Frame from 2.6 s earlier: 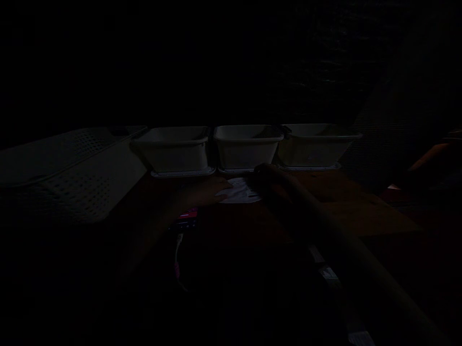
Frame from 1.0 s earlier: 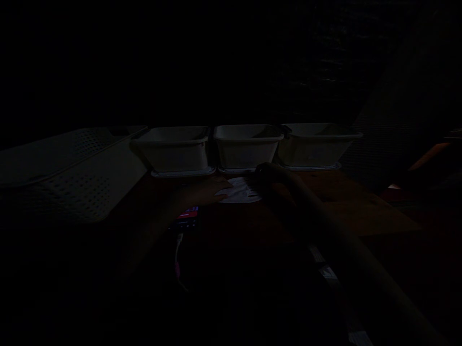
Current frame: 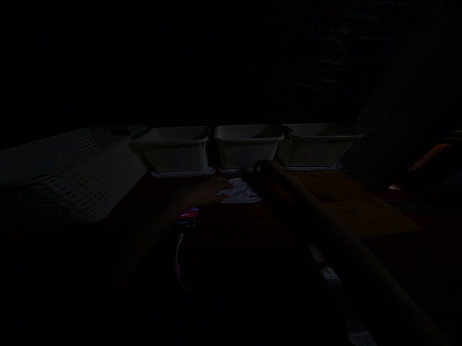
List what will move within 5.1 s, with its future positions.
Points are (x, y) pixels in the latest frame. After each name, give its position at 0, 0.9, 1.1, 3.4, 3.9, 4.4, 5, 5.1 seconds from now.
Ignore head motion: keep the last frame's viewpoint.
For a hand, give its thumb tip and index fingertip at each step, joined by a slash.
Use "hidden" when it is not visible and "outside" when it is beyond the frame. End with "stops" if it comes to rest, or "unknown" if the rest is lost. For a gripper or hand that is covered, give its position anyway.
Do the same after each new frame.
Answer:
right hand: (258, 175)/(254, 172) (246, 180)/(244, 182) (245, 179)/(245, 182) unknown

